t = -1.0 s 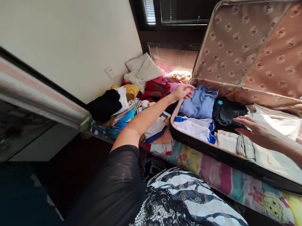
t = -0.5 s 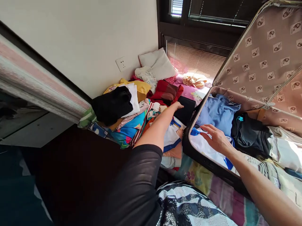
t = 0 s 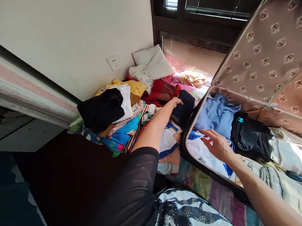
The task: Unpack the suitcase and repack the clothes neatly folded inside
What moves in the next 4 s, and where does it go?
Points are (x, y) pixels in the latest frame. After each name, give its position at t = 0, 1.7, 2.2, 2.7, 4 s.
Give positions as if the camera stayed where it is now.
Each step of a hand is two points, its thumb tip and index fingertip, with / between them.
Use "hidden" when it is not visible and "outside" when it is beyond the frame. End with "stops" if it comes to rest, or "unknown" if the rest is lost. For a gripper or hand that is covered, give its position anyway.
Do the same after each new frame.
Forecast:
right hand: (202, 138)/(199, 133) outside outside (297, 215)/(290, 204) outside

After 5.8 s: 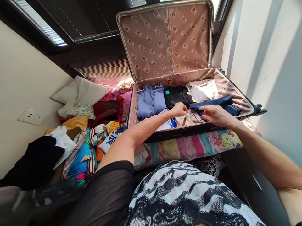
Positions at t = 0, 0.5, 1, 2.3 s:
left hand: (185, 114)/(188, 114) (194, 121)/(197, 115) (181, 126)/(184, 125) (143, 150)/(147, 149)
right hand: (200, 116)/(197, 110) (192, 124)/(192, 123) (200, 123)/(198, 127) (184, 135)/(183, 124)

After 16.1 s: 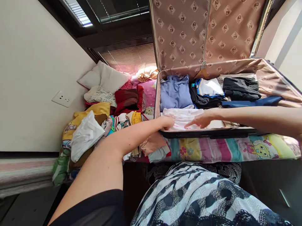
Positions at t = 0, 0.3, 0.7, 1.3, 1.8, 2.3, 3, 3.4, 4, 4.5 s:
folded white garment: (86, 134) (86, 134) (86, 134) (80, 126) (101, 134) (131, 104) (186, 120) (187, 118) (181, 117) (181, 117)
left hand: (166, 130)/(168, 129) (162, 124)/(164, 121) (89, 159)/(84, 151) (79, 135)/(84, 134) (84, 138)/(80, 135) (110, 104)/(105, 95) (167, 119)/(173, 108) (165, 127)/(178, 115) (171, 129)/(184, 118) (137, 120)/(135, 108)

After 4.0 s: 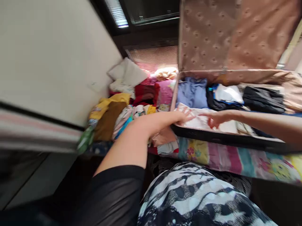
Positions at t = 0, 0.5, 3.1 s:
mustard brown garment: (109, 121) (109, 121) (234, 117)
left hand: (181, 126)/(195, 118) (154, 111)/(153, 100) unknown

